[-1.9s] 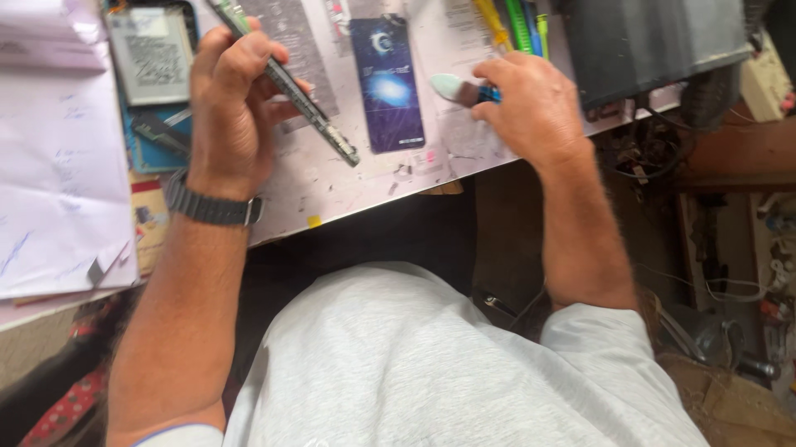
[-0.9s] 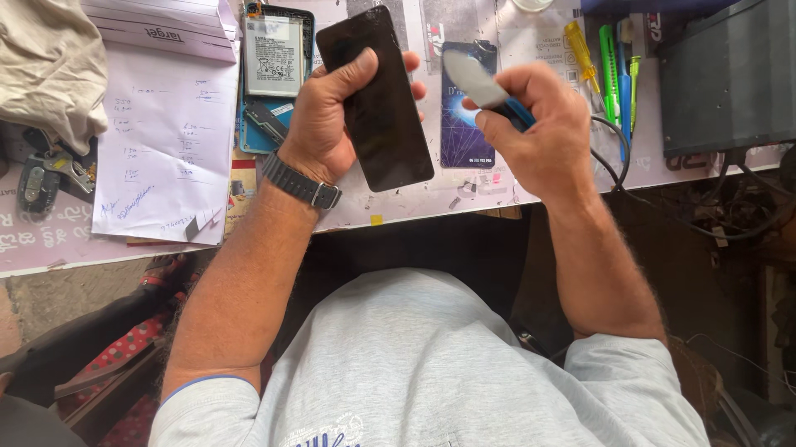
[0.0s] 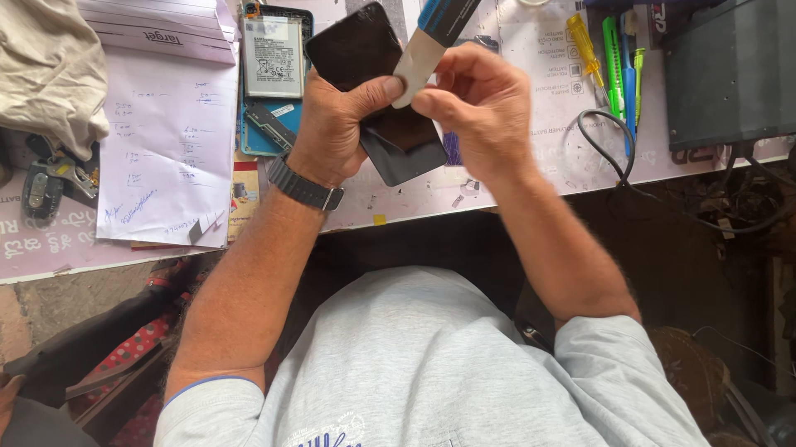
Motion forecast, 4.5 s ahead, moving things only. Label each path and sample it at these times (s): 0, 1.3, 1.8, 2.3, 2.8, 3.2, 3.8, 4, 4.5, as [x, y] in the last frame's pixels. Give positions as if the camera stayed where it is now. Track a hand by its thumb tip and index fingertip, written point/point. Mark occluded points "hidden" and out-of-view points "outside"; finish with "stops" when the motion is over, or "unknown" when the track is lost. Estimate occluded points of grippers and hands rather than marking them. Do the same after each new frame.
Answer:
black smartphone with cracked screen: [377, 94] [369, 96] [373, 101] [382, 101] [389, 120] [389, 120] [386, 113] [383, 114] [376, 105]
metal pry tool with blue and black handle: [433, 41] [482, 104] [478, 87] [468, 75] [484, 51] [482, 40] [483, 91] [477, 107] [472, 140]
left hand: [397, 83]/[398, 55] [333, 43]/[387, 49] [322, 31]/[399, 44] [327, 30]/[403, 45] [357, 40]/[421, 68] [338, 36]/[416, 59] [321, 26]/[409, 51] [322, 32]/[409, 48] [304, 20]/[394, 43]
right hand: [423, 92]/[433, 68] [439, 99]/[450, 78] [447, 89]/[450, 69] [430, 76]/[434, 67] [433, 59]/[440, 50] [434, 55]/[438, 47] [439, 98]/[450, 91] [434, 118]/[444, 112] [436, 156]/[446, 136]

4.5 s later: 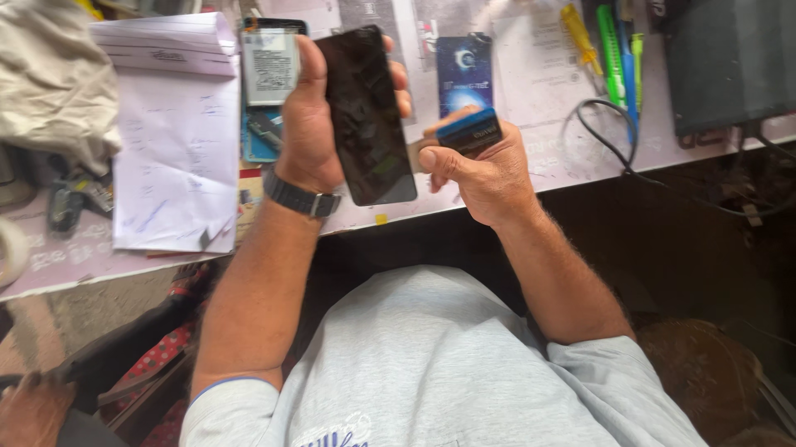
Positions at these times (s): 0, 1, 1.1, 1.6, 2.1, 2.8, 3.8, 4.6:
black smartphone with cracked screen: [367, 115] [333, 95] [331, 93] [341, 110] [352, 111] [353, 113] [360, 111] [351, 108]
metal pry tool with blue and black handle: [455, 139] [407, 145] [394, 145] [390, 171] [401, 180] [404, 179] [405, 172] [427, 126]
purple printed plastic card: [466, 96] [495, 84] [527, 50] [535, 30] [498, 37] [492, 36] [463, 26] [425, 12]
left hand: [293, 42]/[380, 56] [244, 41]/[329, 23] [243, 35]/[323, 23] [275, 49]/[352, 52] [300, 43]/[359, 51] [308, 48]/[360, 55] [318, 45]/[373, 50] [344, 76]/[362, 50]
right hand: [429, 159]/[437, 139] [504, 105]/[517, 67] [518, 81]/[534, 55] [471, 73]/[481, 60] [437, 82]/[450, 54] [430, 96]/[444, 58] [420, 110]/[435, 60] [424, 100]/[439, 115]

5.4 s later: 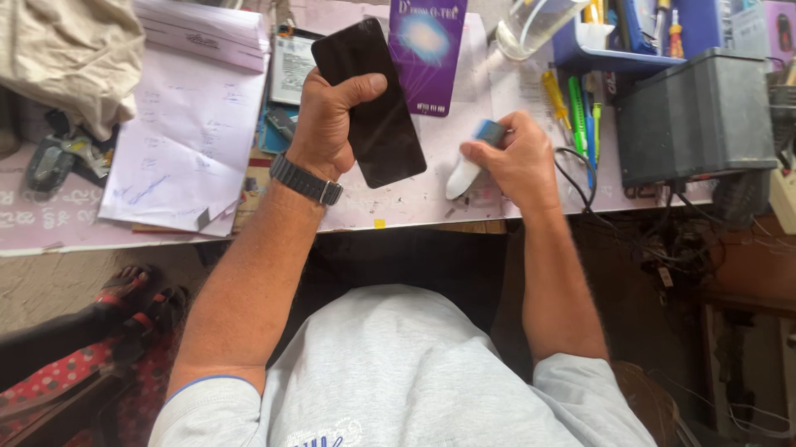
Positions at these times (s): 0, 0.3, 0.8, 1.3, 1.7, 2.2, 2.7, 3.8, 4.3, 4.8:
black smartphone with cracked screen: [371, 103] [381, 119] [384, 125] [389, 139] [388, 136] [394, 141] [390, 138] [386, 148] hidden hidden
metal pry tool with blue and black handle: [475, 158] [457, 168] stops
purple printed plastic card: [427, 35] [453, 69] [467, 90] [475, 73] [477, 67] [483, 66] [475, 69] [447, 124] [447, 134] [456, 124]
left hand: [382, 85]/[380, 69] [386, 83]/[399, 71] [352, 51]/[402, 72] [364, 57]/[413, 80] [342, 51]/[406, 59] [345, 61]/[407, 69] [341, 63]/[406, 67] [340, 72]/[384, 90] unknown
right hand: [482, 132]/[506, 127] [459, 90]/[453, 87] [432, 109]/[433, 110] [438, 97]/[440, 97] [441, 94]/[444, 93] [449, 88]/[452, 89] [439, 93]/[442, 102] [423, 138]/[424, 136] [425, 154]/[424, 149] [428, 154]/[430, 149]

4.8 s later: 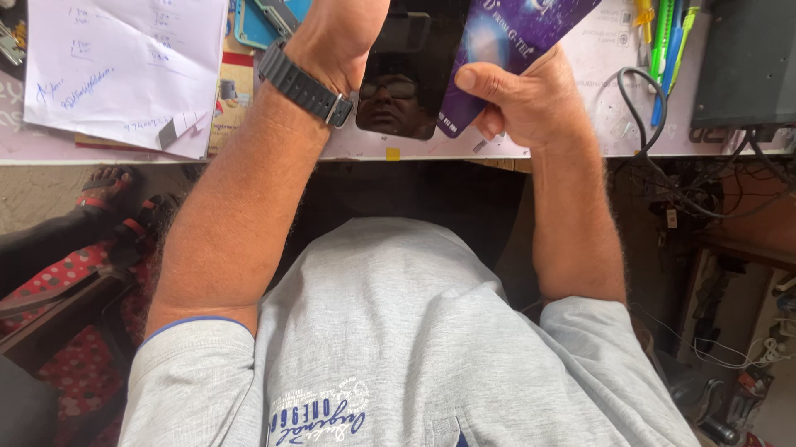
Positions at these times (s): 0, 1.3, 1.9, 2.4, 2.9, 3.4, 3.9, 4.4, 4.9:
black smartphone with cracked screen: hidden [408, 70] hidden hidden hidden hidden [414, 40] [414, 36] [415, 34]
purple printed plastic card: [510, 31] [499, 47] [505, 47] [495, 51] [491, 48] [500, 37] [516, 37] [525, 22] [542, 34]
right hand: [464, 71]/[467, 64] [457, 82]/[462, 72] [469, 74]/[470, 68] [460, 80]/[460, 69] [452, 78]/[448, 82] [463, 55]/[459, 78] [470, 70]/[455, 82] [472, 58]/[453, 67] [479, 54]/[464, 56]

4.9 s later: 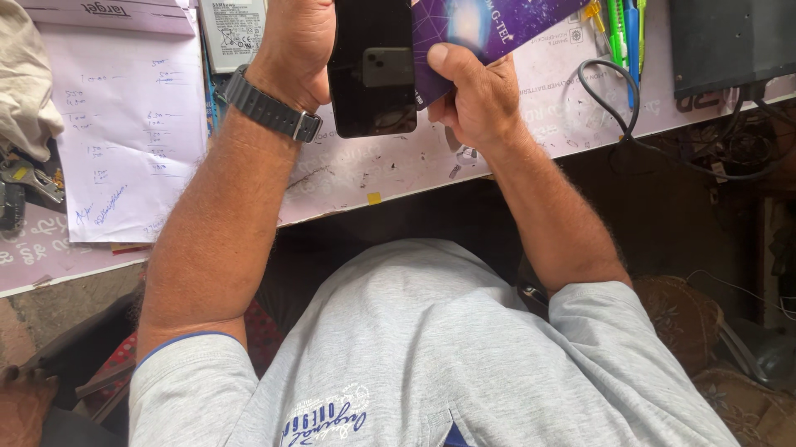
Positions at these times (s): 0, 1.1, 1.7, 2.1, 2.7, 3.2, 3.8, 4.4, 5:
black smartphone with cracked screen: [372, 52] [372, 49] [363, 51] [366, 50] [365, 49] [367, 47] [366, 44] [369, 41] [365, 29]
purple printed plastic card: [488, 19] [479, 41] [469, 58] [470, 62] [473, 65] [481, 78] [482, 76] [483, 76] [486, 59]
left hand: outside outside outside outside outside/[382, 1] outside outside outside outside
right hand: [434, 54]/[423, 59] [434, 67]/[428, 81] [424, 83]/[416, 92] [426, 85]/[417, 98] [425, 86]/[423, 104] [433, 87]/[425, 107] [433, 84]/[427, 98] [434, 81]/[431, 105] [435, 68]/[430, 85]

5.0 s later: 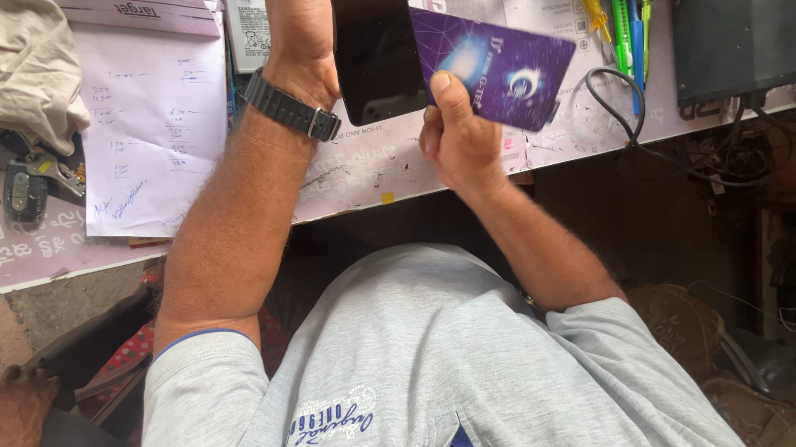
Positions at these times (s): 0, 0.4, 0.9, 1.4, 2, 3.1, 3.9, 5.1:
black smartphone with cracked screen: [373, 42] [367, 39] [369, 36] [364, 35] [369, 43] [363, 27] stops
purple printed plastic card: [490, 70] [484, 66] [481, 74] [482, 56] [473, 57] [471, 62] [472, 66] [462, 58]
right hand: [440, 78]/[435, 95] [439, 77]/[430, 99] [443, 79]/[430, 94] [459, 69]/[450, 90] [444, 80]/[447, 107] [442, 75]/[431, 95] [445, 73]/[423, 106] [443, 79]/[433, 106]

